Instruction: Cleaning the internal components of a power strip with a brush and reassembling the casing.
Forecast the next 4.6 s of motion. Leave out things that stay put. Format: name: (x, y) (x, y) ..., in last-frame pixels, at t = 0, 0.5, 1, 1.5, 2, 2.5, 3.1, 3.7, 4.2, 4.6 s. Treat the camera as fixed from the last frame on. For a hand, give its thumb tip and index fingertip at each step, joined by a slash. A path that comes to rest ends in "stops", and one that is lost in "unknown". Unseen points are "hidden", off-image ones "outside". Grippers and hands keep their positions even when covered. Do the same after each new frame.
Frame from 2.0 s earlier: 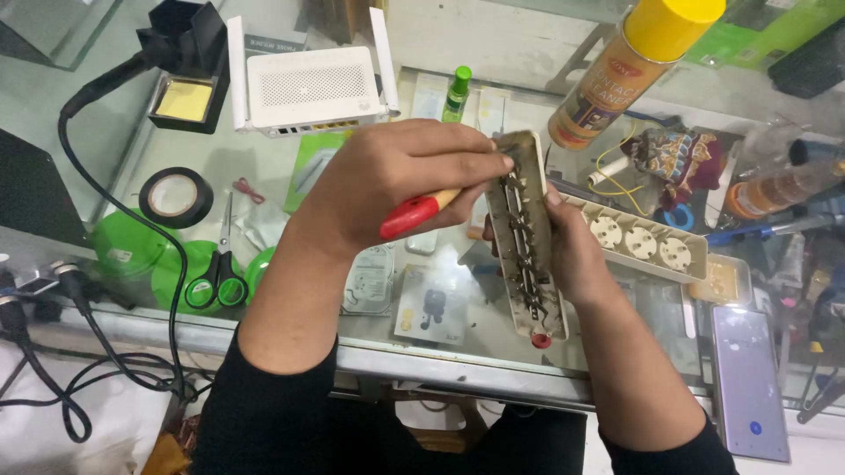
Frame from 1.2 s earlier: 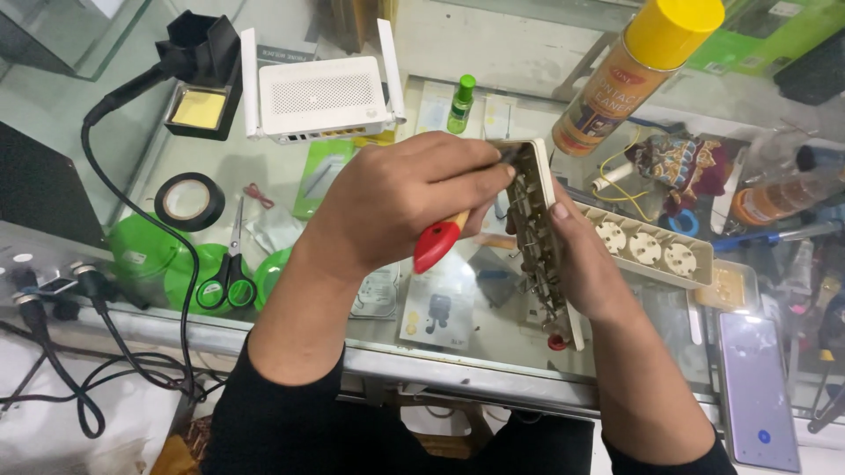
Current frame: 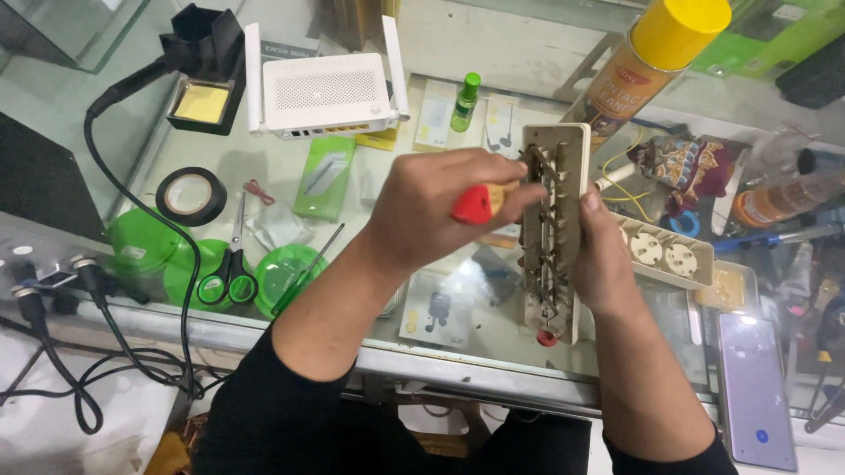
paintbrush with red-tipped wooden handle: (495, 199) (510, 216) (530, 250) (533, 226) (526, 266) (521, 258) (519, 257) (523, 264) (497, 237) (501, 238)
power strip base with metal contact rails: (553, 231) (568, 221) (636, 191) (675, 189) (649, 189) (642, 189) (606, 198) (575, 211) (554, 219) (545, 233)
left hand: (538, 206)/(524, 180) (548, 224)/(541, 201) (564, 260)/(525, 265) (568, 246)/(529, 254) (566, 290)/(554, 278) (567, 282)/(529, 259) (562, 250)/(537, 250) (558, 237)/(524, 260) (533, 214)/(498, 242) (535, 207)/(505, 234)
right hand: (591, 196)/(546, 171) (617, 177)/(574, 197) (706, 179)/(624, 167) (741, 211)/(732, 155) (709, 188)/(631, 161) (698, 188)/(609, 164) (664, 175)/(592, 160) (629, 178)/(555, 184) (600, 182)/(548, 200) (577, 191)/(529, 191)

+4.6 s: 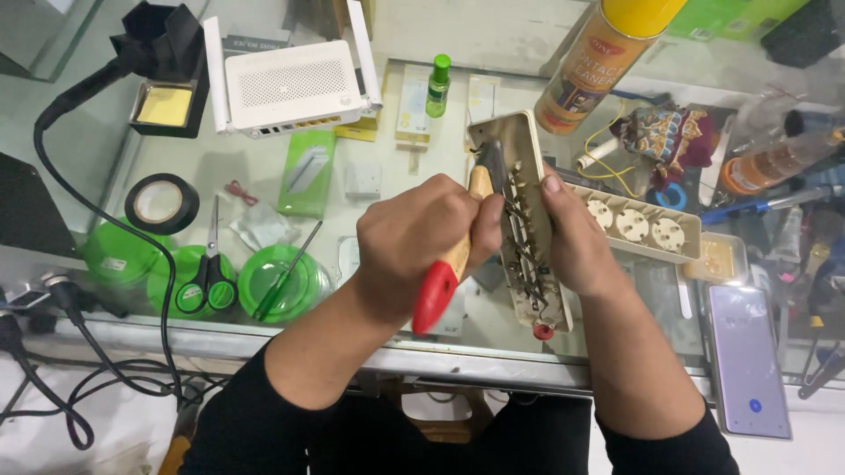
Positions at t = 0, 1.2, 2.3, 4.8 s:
paintbrush with red-tipped wooden handle: (463, 235) (501, 289) (486, 272) (518, 329)
power strip base with metal contact rails: (522, 222) (574, 176) (538, 196) hidden
left hand: (496, 200)/(468, 230) (543, 273)/(503, 289) (522, 240)/(492, 267) (519, 353)/(543, 339)
right hand: (551, 176)/(503, 179) (611, 159)/(562, 145) (571, 174)/(536, 139) unknown

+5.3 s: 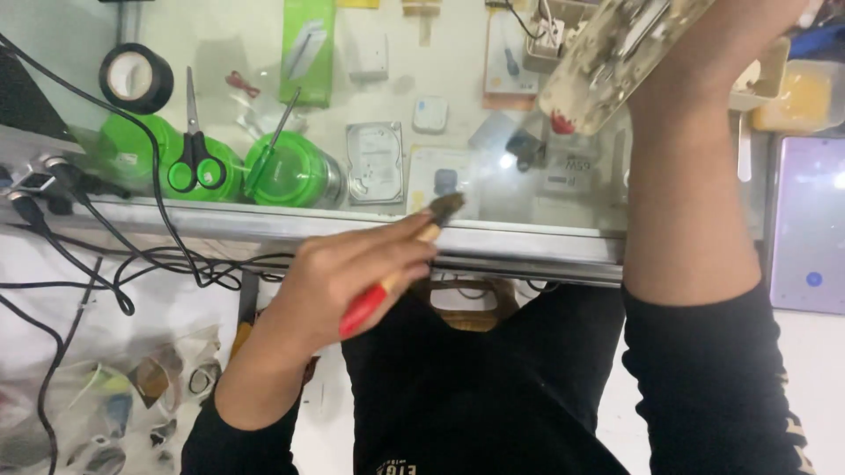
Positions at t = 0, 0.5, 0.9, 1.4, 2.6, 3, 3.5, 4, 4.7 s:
paintbrush with red-tipped wooden handle: (407, 257) (485, 61) (484, 60) (476, 69) (500, 108) (500, 101) (482, 75) (456, 89) (410, 46)
power strip base with metal contact rails: (631, 46) outside outside outside outside outside outside outside outside
left hand: (423, 274)/(426, 256) (547, 60)/(520, 86) (540, 52)/(540, 72) (491, 60)/(522, 60) (533, 96)/(546, 59) (528, 81)/(543, 55) (496, 71)/(509, 35) (484, 65)/(500, 77) outside/(450, 15)

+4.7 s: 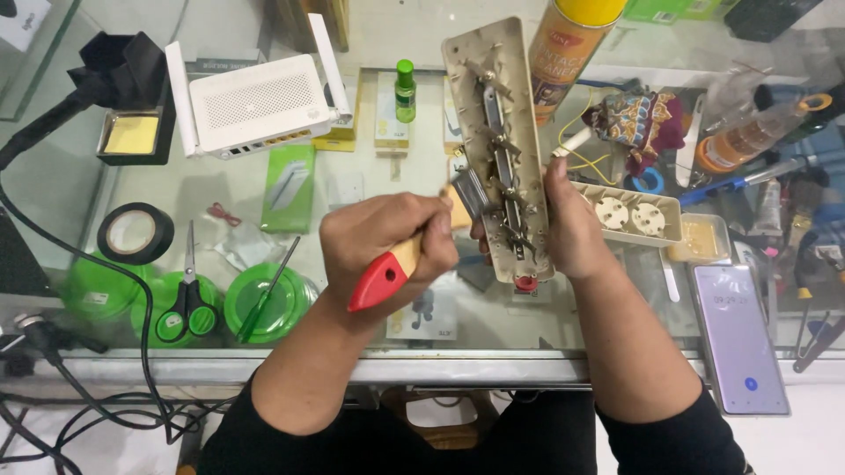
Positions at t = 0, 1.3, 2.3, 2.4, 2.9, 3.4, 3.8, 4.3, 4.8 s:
paintbrush with red-tipped wooden handle: (420, 243) (403, 231) (453, 287) (477, 310) (371, 247) (430, 182) (377, 205) (443, 222) (434, 238)
power strip base with metal contact rails: (500, 152) (508, 154) (508, 141) (523, 135) (579, 125) (495, 155) (510, 145) (528, 141) (526, 138)
left hand: (448, 211)/(449, 221) (420, 213)/(422, 228) (474, 254)/(465, 283) (509, 286)/(483, 309) (389, 200)/(391, 233) (473, 165)/(475, 135) (389, 157)/(427, 113) (465, 201)/(470, 202) (459, 211)/(449, 241)
right hand: (539, 145)/(485, 173) (530, 181)/(479, 157) (544, 192)/(487, 178) (556, 187)/(494, 174) (628, 136)/(517, 161) (465, 204)/(520, 136) (506, 193)/(492, 144) (552, 163)/(504, 138) (543, 173)/(498, 151)

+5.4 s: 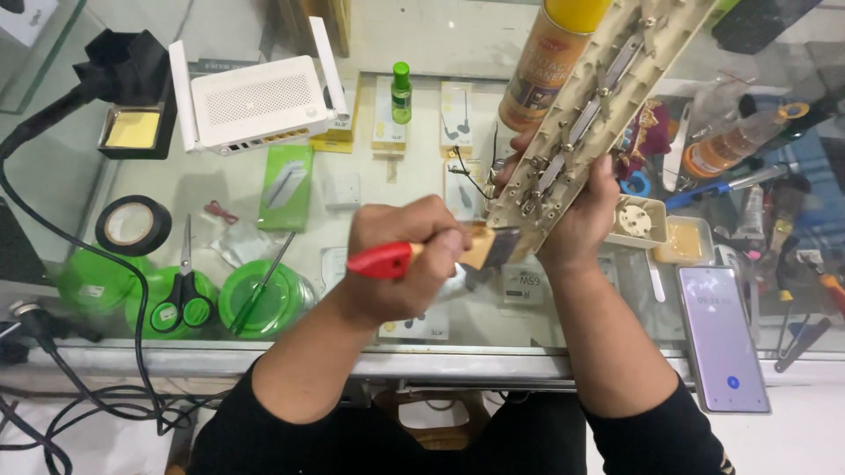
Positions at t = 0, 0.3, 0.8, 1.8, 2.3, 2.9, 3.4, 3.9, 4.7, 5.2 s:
paintbrush with red-tipped wooden handle: (442, 251) (477, 291) (481, 293) (345, 160) (367, 185) (393, 196) (414, 207) (354, 324) (287, 330) (292, 326)
power strip base with metal contact rails: (594, 112) (569, 112) (529, 127) (464, 169) (470, 162) (473, 149) (488, 148) (550, 126) (373, 212) (366, 194)
left hand: (459, 233)/(458, 259) (510, 282)/(490, 293) (523, 311)/(498, 296) (332, 142)/(355, 157) (369, 139)/(383, 179) (395, 174)/(412, 196) (417, 186)/(424, 211) (355, 298)/(365, 321) (259, 322)/(281, 324) (263, 321)/(285, 328)
right hand: (618, 161)/(523, 137) (604, 151)/(509, 142) (563, 153)/(491, 162) (499, 185)/(464, 208) (499, 184)/(453, 190) (483, 167)/(466, 145) (496, 152)/(498, 147) (603, 151)/(509, 141) (387, 199)/(399, 199) (574, 252)/(613, 176)

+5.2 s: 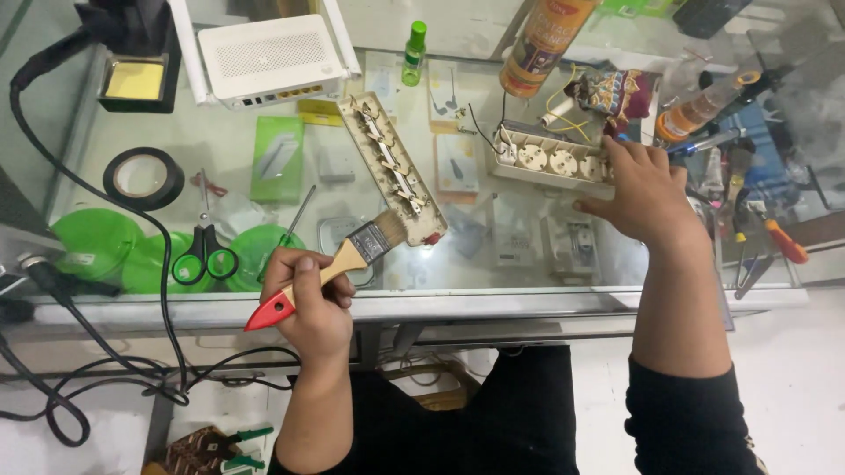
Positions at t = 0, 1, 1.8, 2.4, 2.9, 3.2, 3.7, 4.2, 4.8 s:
paintbrush with red-tipped wooden handle: (333, 267) (395, 217) (497, 139) (520, 155) (526, 165) (533, 189) (535, 153) (515, 150) (520, 141)
power strip cover with round sockets: (561, 161) (615, 117) (552, 160) (557, 149) (611, 113) (606, 111) (580, 129) (560, 137) (570, 137)
left hand: (306, 260)/(325, 269) (380, 231)/(378, 213) (511, 123)/(502, 146) (531, 144)/(530, 164) (543, 156)/(535, 173) (546, 183)/(529, 198) (562, 155)/(541, 156) (531, 128)/(516, 150) (535, 130)/(530, 148)
right hand: (576, 202)/(608, 134) (690, 46)/(626, 0) (582, 85)/(531, 58) (592, 73)/(550, 48) (665, 62)/(644, 37) (649, 65)/(640, 23) (613, 66)/(601, 28) (578, 77)/(563, 36) (598, 66)/(573, 38)

